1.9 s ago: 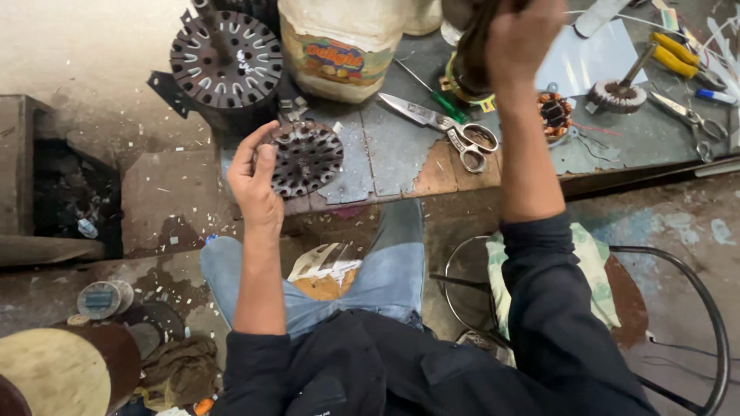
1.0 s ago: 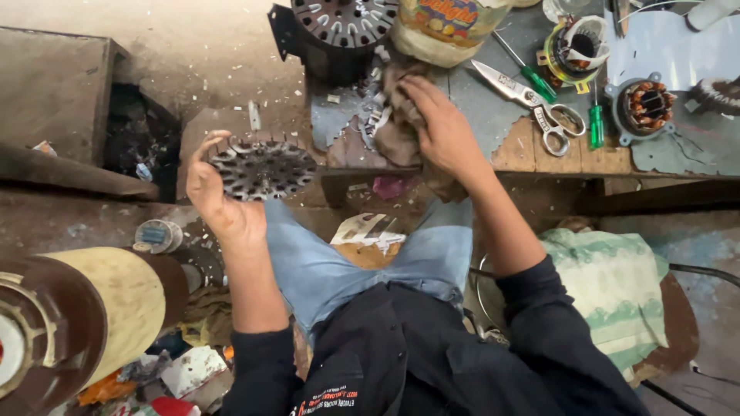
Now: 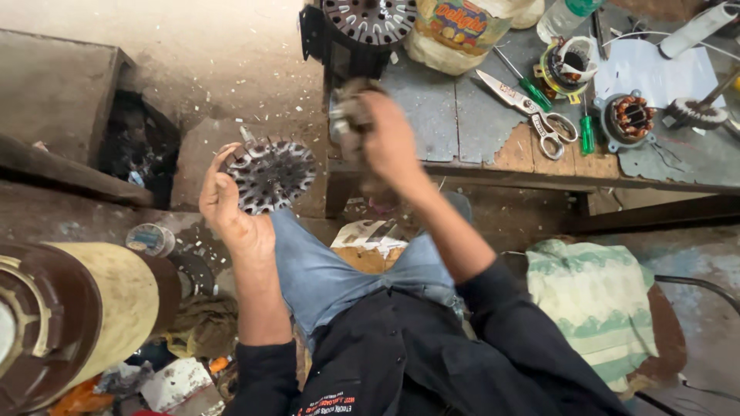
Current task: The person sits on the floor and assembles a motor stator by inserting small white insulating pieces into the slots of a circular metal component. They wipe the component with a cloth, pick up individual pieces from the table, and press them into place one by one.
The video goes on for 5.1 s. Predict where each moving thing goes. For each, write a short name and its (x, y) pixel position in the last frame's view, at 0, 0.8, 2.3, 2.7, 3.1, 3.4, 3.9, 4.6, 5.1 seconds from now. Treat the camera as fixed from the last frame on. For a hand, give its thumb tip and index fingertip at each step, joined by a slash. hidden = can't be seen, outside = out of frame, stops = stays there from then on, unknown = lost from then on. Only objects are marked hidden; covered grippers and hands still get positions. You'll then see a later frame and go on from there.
round slotted metal stator with shaft: (269, 176) (261, 181) (274, 168) (275, 166) (291, 166) (316, 158) (325, 155) (372, 135) (415, 121)
brown wiping cloth: (356, 129) (378, 125) (384, 121) (411, 129) (358, 119) (396, 126) (401, 120) (415, 142) (450, 112)
left hand: (220, 179)/(232, 150) (210, 179)/(224, 152) (212, 176)/(223, 136) (217, 173)/(222, 133) (223, 176)/(240, 130) (264, 161)/(273, 120) (274, 154)/(277, 114) (331, 121)/(335, 97) (407, 95)/(407, 86)
right hand: (376, 125)/(365, 95) (390, 87)/(383, 51) (391, 139)/(394, 105) (404, 135)/(421, 107) (376, 131)/(371, 103) (394, 133)/(412, 95) (403, 129)/(402, 106) (428, 153)/(424, 114) (444, 140)/(441, 113)

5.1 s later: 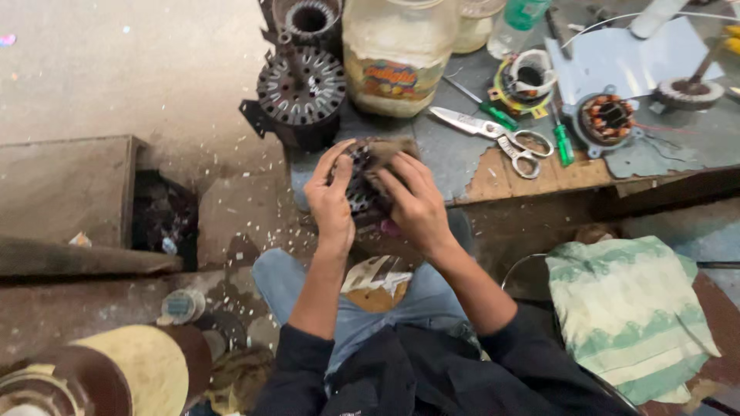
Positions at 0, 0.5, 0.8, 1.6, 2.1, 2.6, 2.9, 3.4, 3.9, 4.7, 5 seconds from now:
round slotted metal stator with shaft: (363, 178) (365, 176) (372, 174) (383, 156) (382, 166) (391, 165) (393, 162) (391, 160) (391, 159) (391, 173) (391, 171)
brown wiping cloth: (392, 164) (389, 169) (407, 183) (375, 195) (411, 161) (412, 181) (374, 217) (374, 205) (376, 187) (412, 184) (397, 198)
left hand: (347, 158)/(350, 147) (351, 156)/(353, 145) (337, 155)/(359, 138) (353, 141)/(375, 127) (359, 140)/(379, 128) (365, 141)/(385, 130) (364, 142)/(383, 131) (368, 142)/(387, 131) (364, 140)/(383, 130) (365, 142)/(387, 139) (368, 143)/(389, 139)
right hand: (394, 190)/(381, 168) (396, 203)/(383, 169) (417, 186)/(417, 152) (373, 220)/(361, 193) (413, 187)/(404, 154) (415, 210)/(411, 175) (379, 216)/(377, 192) (393, 213)/(384, 186) (382, 214)/(370, 190) (426, 214)/(409, 185) (408, 208)/(407, 173)

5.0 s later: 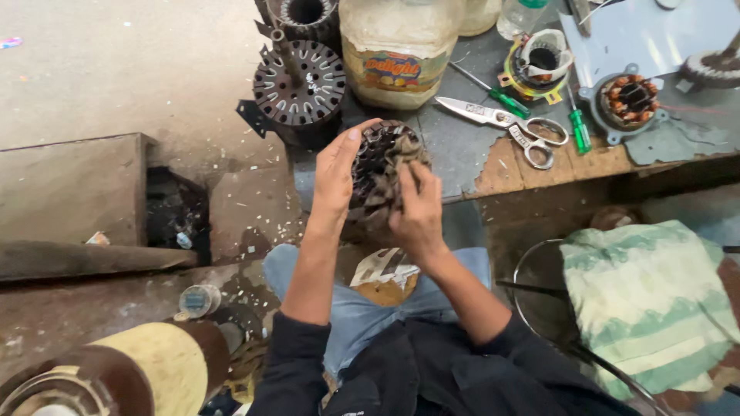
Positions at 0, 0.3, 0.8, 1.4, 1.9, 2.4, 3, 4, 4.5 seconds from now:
round slotted metal stator with shaft: (383, 159) (383, 156) (391, 154) (362, 146) (356, 148) (352, 158) (347, 150) (344, 159) (388, 178)
brown wiping cloth: (391, 187) (365, 206) (451, 211) (388, 193) (371, 187) (390, 166) (355, 195) (493, 14) (468, 56)
left hand: (356, 132)/(380, 125) (351, 131)/(375, 125) (392, 139)/(388, 118) (334, 149)/(344, 118) (319, 148)/(334, 123) (323, 152)/(336, 130) (314, 148)/(322, 126) (302, 164)/(317, 133) (336, 188)/(368, 172)
right hand: (403, 198)/(400, 162) (386, 218)/(374, 186) (476, 205)/(462, 167) (397, 212)/(374, 180) (378, 210)/(354, 182) (391, 178)/(369, 153) (385, 217)/(358, 191) (446, 118)/(460, 62) (374, 230)/(407, 116)

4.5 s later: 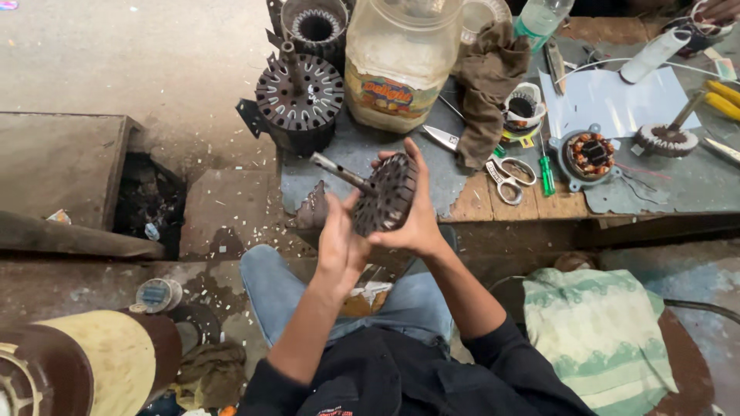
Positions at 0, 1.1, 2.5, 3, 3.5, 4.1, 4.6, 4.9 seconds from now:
round slotted metal stator with shaft: (386, 195) (319, 186) (321, 183) (322, 180) (325, 183) (335, 190) (345, 186) (345, 186)
small white insulating piece: hidden hidden hidden hidden hidden hidden (413, 206) (371, 209)
left hand: (331, 200)/(363, 189) (301, 196)/(286, 173) (303, 189)/(287, 167) (307, 190)/(290, 168) (308, 180)/(297, 161) (317, 184)/(313, 167) (355, 205)/(355, 192) (361, 208)/(359, 200)
right hand: (368, 243)/(410, 140) (380, 63)/(379, 60) unknown

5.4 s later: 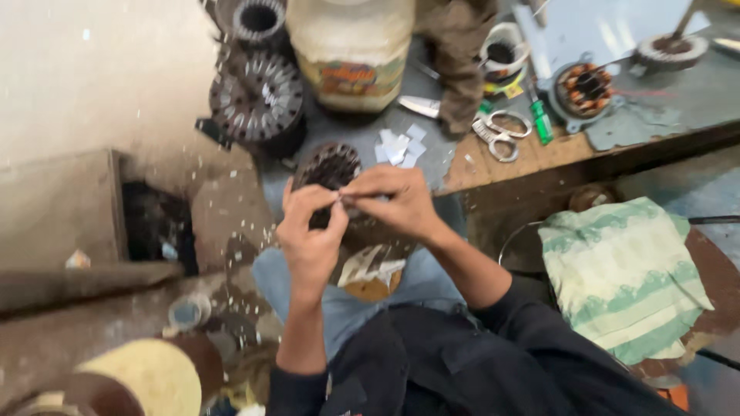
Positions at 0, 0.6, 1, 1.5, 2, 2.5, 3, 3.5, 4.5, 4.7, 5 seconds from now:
round slotted metal stator with shaft: (328, 173) (328, 173) (331, 178) (332, 178) (332, 180) (327, 177) (326, 182) (321, 181) (314, 180) stops
small white insulating piece: (340, 196) (340, 180) (320, 183) (322, 180) (318, 177) (327, 153) (328, 155) (328, 157) (306, 172) stops
small white insulating piece: (416, 133) (416, 133) (416, 133) (416, 133) (416, 133) (416, 133) (419, 146) (423, 198) (350, 223) (337, 230) (324, 218)
left hand: (339, 203)/(332, 198) (310, 194)/(296, 181) (308, 185)/(303, 167) (306, 187)/(302, 171) (304, 187)/(301, 170) (318, 175)/(300, 164) (318, 178)/(298, 168) (316, 176)/(288, 164) (347, 225)/(343, 221) (337, 230)/(330, 229) (317, 223)/(315, 216)
right hand: (356, 202)/(350, 191) (342, 184)/(344, 170) (328, 186)/(328, 176) (324, 185)/(328, 170) (324, 181)/(327, 170) (426, 136)/(426, 126) (436, 170)/(422, 138) (437, 207)/(429, 191) (358, 221)/(352, 212) (348, 234)/(338, 222) (335, 219)/(327, 207)

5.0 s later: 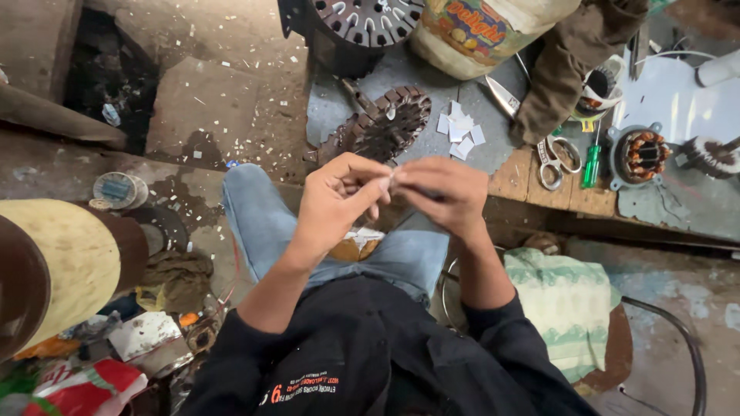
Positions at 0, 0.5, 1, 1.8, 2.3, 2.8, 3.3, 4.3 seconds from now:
round slotted metal stator with shaft: (390, 125) (390, 125) (393, 121) (406, 127) (396, 125) (395, 132) (406, 132) (406, 120)
small white insulating piece: (391, 112) (395, 107) (398, 103) (415, 106) hidden hidden hidden hidden
small white insulating piece: (392, 177) (381, 122) (390, 119) (396, 113) (403, 103) (402, 107) (416, 104) (404, 105)
small white insulating piece: (478, 135) (478, 135) (478, 135) (471, 127) (467, 122) (467, 118) (498, 102) (387, 147)
left hand: (379, 178)/(379, 169) (363, 123)/(367, 106) (366, 118)/(371, 102) (388, 121)/(383, 99) (394, 114)/(380, 93) (398, 122)/(383, 96) (410, 120)/(392, 91) (424, 153)/(420, 145)
right hand: (399, 182)/(402, 167) (391, 129)/(395, 117) (392, 128)/(405, 110) (468, 130)/(473, 120) (493, 134)/(502, 122) (488, 143)/(505, 138) (516, 130)/(527, 119) (431, 159)/(430, 146)

